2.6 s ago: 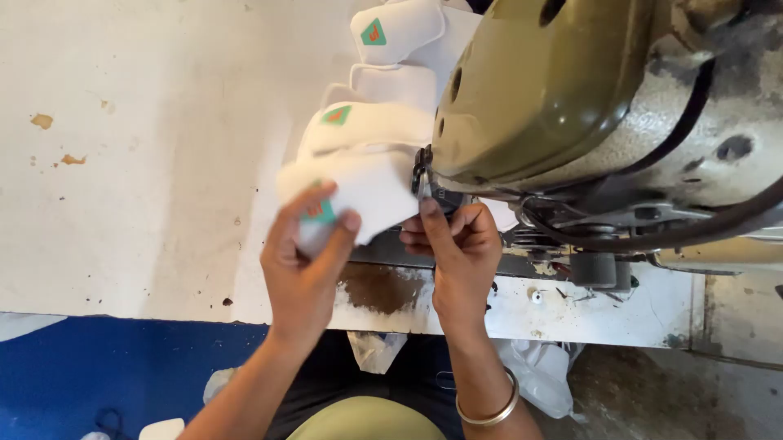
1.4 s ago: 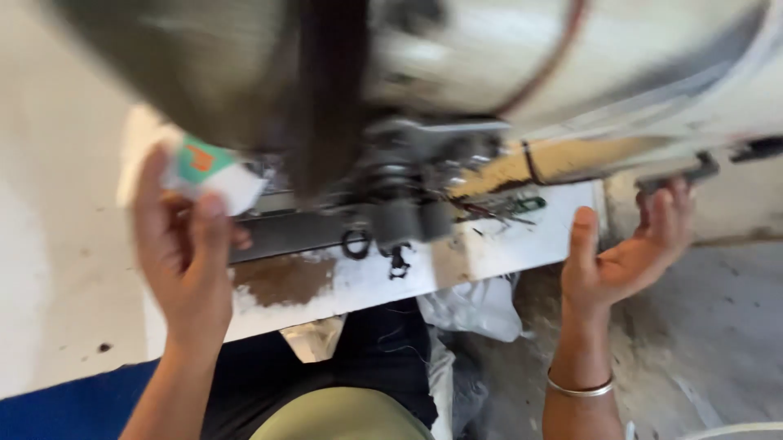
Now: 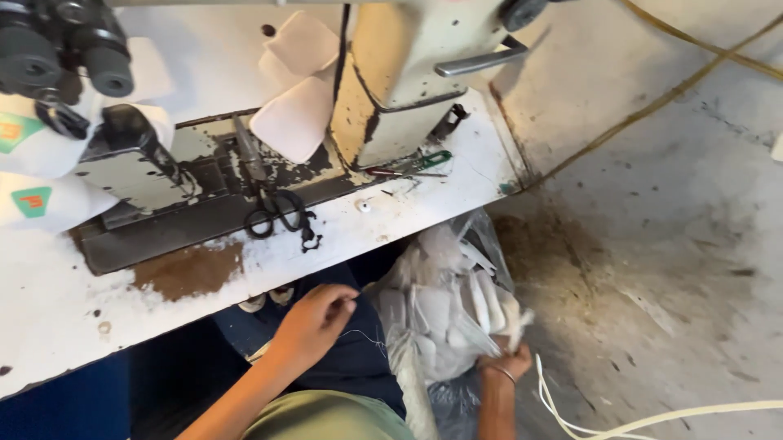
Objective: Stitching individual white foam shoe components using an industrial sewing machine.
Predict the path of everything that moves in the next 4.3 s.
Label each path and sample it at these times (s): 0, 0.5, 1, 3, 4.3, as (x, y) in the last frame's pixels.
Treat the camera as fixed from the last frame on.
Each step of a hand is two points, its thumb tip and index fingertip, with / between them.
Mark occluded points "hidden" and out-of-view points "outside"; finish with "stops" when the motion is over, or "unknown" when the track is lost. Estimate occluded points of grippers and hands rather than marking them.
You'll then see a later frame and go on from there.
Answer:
clear plastic bag of foam pieces: (447, 312) (543, 377) (526, 386) hidden outside
left hand: (352, 306)/(352, 294) (489, 310)/(458, 242) (511, 287)/(505, 282) unknown

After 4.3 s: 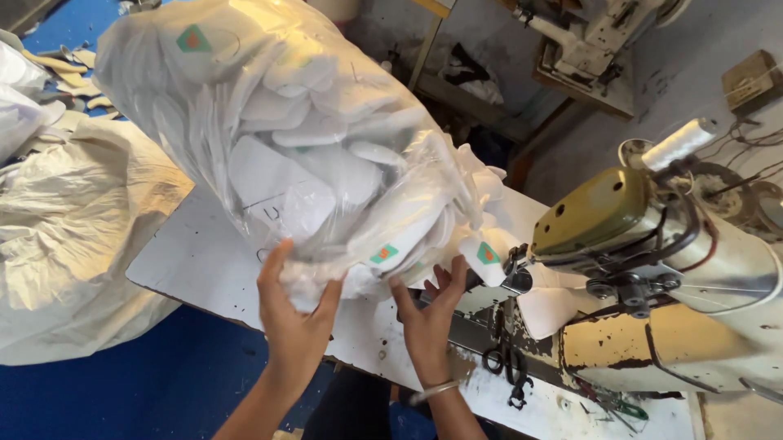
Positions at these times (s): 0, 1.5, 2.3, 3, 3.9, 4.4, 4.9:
clear plastic bag of foam pieces: (294, 147) (324, 180) stops
white foam shoe tongue with green logo: hidden (461, 346) (495, 363) (507, 272) (518, 270) (518, 264) (513, 254)
left hand: (340, 278)/(297, 248) (458, 392)/(432, 341) (509, 400)/(511, 372) (529, 309)/(516, 261) (524, 308)/(519, 261) (523, 300)/(518, 254) (512, 293)/(512, 250)
right hand: (392, 283)/(459, 257) (473, 366)/(492, 346) (513, 381)/(504, 370) (523, 290)/(538, 292) (721, 348)/(753, 357) (713, 339)/(747, 349) (654, 339)/(675, 346)

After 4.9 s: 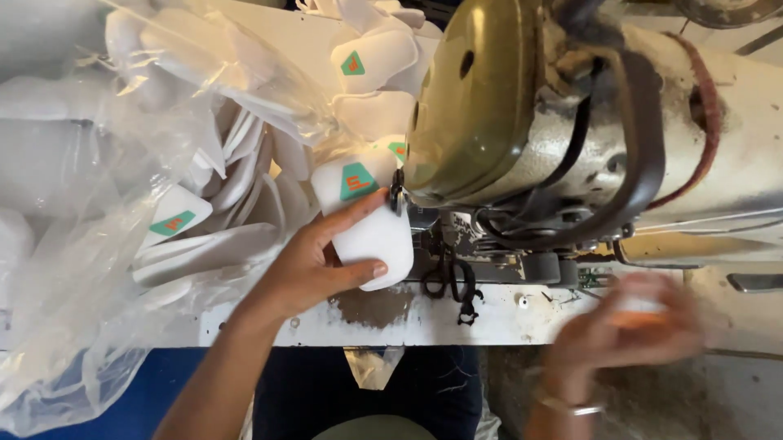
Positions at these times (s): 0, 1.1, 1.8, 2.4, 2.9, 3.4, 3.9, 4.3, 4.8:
white foam shoe tongue with green logo: (365, 220) (332, 215) (347, 215) (353, 207) stops
white foam shoe tongue with green logo: hidden hidden hidden hidden (361, 330) (356, 348) (382, 314) (366, 238) (359, 231)
left hand: (382, 272)/(383, 197) (318, 234)/(299, 205) (375, 256)/(368, 225) (247, 292)/(244, 245) (360, 393)/(356, 363) (363, 372)/(370, 337) (415, 374)/(410, 313) (400, 283)/(382, 214) (382, 283)/(379, 209)
right hand: (610, 269)/(643, 271) (407, 236)/(430, 257) (527, 270)/(566, 268) (668, 298)/(694, 309) (394, 339)/(376, 316) (392, 362)/(387, 339) (427, 317)/(419, 301) (463, 255)/(490, 247) (669, 277)/(713, 291)

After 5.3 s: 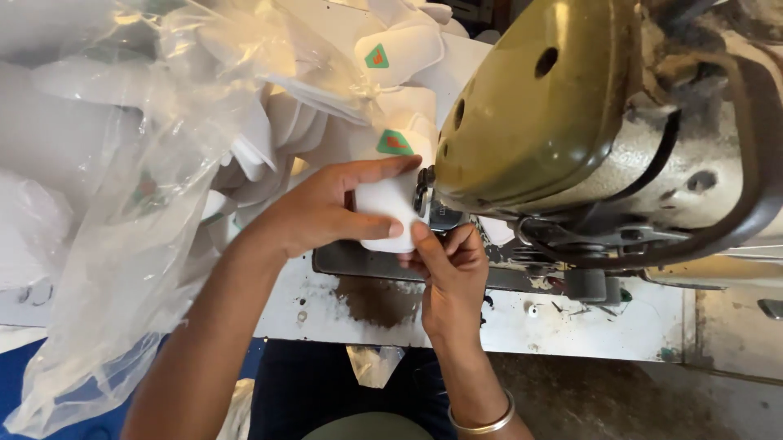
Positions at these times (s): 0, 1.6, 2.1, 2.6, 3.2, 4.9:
white foam shoe tongue with green logo: (389, 193) (392, 197) (378, 211) stops
white foam shoe tongue with green logo: hidden hidden hidden (344, 295) (374, 339) (384, 222)
left hand: (394, 229)/(413, 161) (410, 224)/(408, 189) (307, 251)/(294, 233) (328, 340)/(323, 325) (384, 377)/(397, 346) (391, 277)/(401, 198)

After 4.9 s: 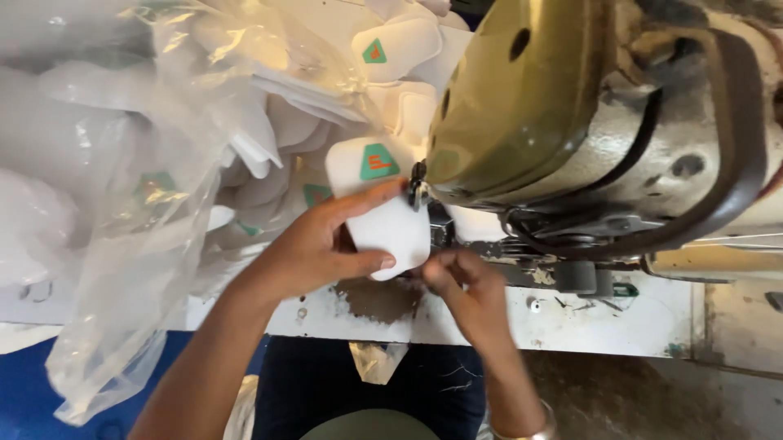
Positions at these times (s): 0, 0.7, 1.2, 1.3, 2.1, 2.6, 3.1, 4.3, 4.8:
white foam shoe tongue with green logo: (379, 205) (341, 182) (358, 236) (368, 235) (382, 185) (378, 181) (378, 181) (378, 181) hidden
white foam shoe tongue with green logo: hidden hidden hidden hidden hidden (267, 329) (372, 332) (374, 198) (377, 160)
left hand: (384, 259)/(394, 179) (389, 250)/(386, 174) (363, 271)/(351, 243) (391, 286)/(385, 260) (372, 238)/(361, 198) (261, 333)/(248, 306) (399, 373)/(408, 332) (395, 258)/(396, 181) (391, 211)/(402, 142)
right hand: (437, 268)/(438, 266) (420, 227)/(444, 248) (426, 227)/(447, 247) (419, 236)/(446, 248) (700, 292)/(760, 316) (414, 329)/(433, 293) (427, 328)/(419, 309) (608, 262)/(644, 267) (420, 215)/(442, 238)

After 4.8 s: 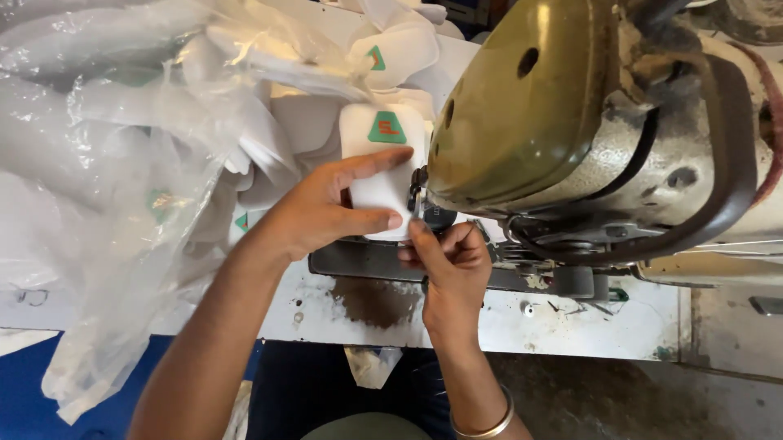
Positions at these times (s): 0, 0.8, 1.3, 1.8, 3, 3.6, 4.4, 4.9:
white foam shoe tongue with green logo: (382, 175) (366, 248) (374, 200) (375, 211) stops
white foam shoe tongue with green logo: hidden hidden hidden hidden (371, 345) (398, 315) (386, 218) (388, 212)
left hand: (395, 224)/(405, 158) (385, 288)/(379, 261) (398, 248)/(390, 209) (313, 237)/(274, 228) (358, 354)/(371, 317) (428, 376)/(430, 319) (411, 270)/(405, 196) (394, 266)/(407, 194)
right hand: (422, 228)/(443, 250) (415, 241)/(444, 255) (592, 277)/(638, 295) unknown

